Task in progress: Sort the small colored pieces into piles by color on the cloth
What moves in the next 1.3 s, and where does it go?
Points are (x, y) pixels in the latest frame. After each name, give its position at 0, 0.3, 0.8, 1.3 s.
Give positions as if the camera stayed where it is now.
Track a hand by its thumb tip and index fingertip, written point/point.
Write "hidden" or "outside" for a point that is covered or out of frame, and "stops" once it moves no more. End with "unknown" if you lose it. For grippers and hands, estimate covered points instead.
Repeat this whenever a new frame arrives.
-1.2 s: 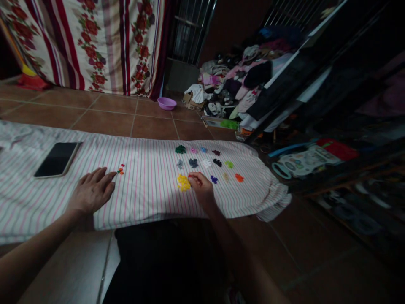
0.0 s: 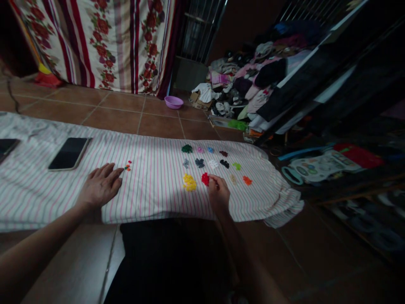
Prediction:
right hand: (212, 180)/(208, 177) (176, 179)/(170, 176) (136, 167)/(129, 164) (133, 167)/(131, 165)

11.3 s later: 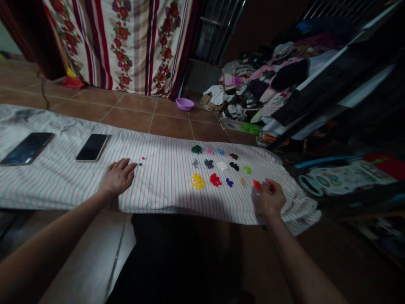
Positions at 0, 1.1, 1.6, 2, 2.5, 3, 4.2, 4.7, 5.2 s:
small red piece: (144, 158) (143, 156) (144, 158) (144, 158) (147, 158) (148, 164) (223, 179) (217, 176) hidden

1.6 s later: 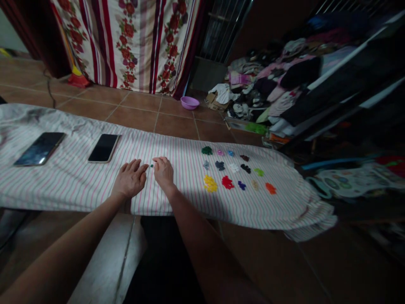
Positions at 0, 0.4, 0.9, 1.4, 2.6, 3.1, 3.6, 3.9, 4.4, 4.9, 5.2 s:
small red piece: (154, 160) (155, 160) (157, 159) (159, 166) (235, 181) (228, 178) hidden hidden hidden hidden hidden
right hand: (157, 163)/(152, 160) (156, 162)/(154, 160) (158, 163)/(154, 160) (159, 168)/(156, 166) (237, 182)/(233, 179) (232, 182)/(228, 178) (222, 181)/(220, 175) (223, 181)/(218, 176) (224, 180)/(219, 173) (231, 181)/(226, 173) (214, 179)/(208, 171)

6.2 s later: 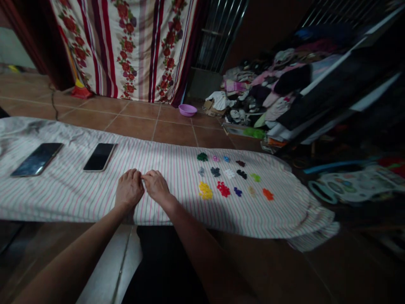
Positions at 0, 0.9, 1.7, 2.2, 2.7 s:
small dark green piece: (142, 177) (171, 173) (208, 155) hidden hidden
right hand: (144, 180)/(139, 181) (173, 175)/(169, 177) (211, 157)/(206, 154) (214, 158)/(208, 155) (242, 187)/(238, 182)

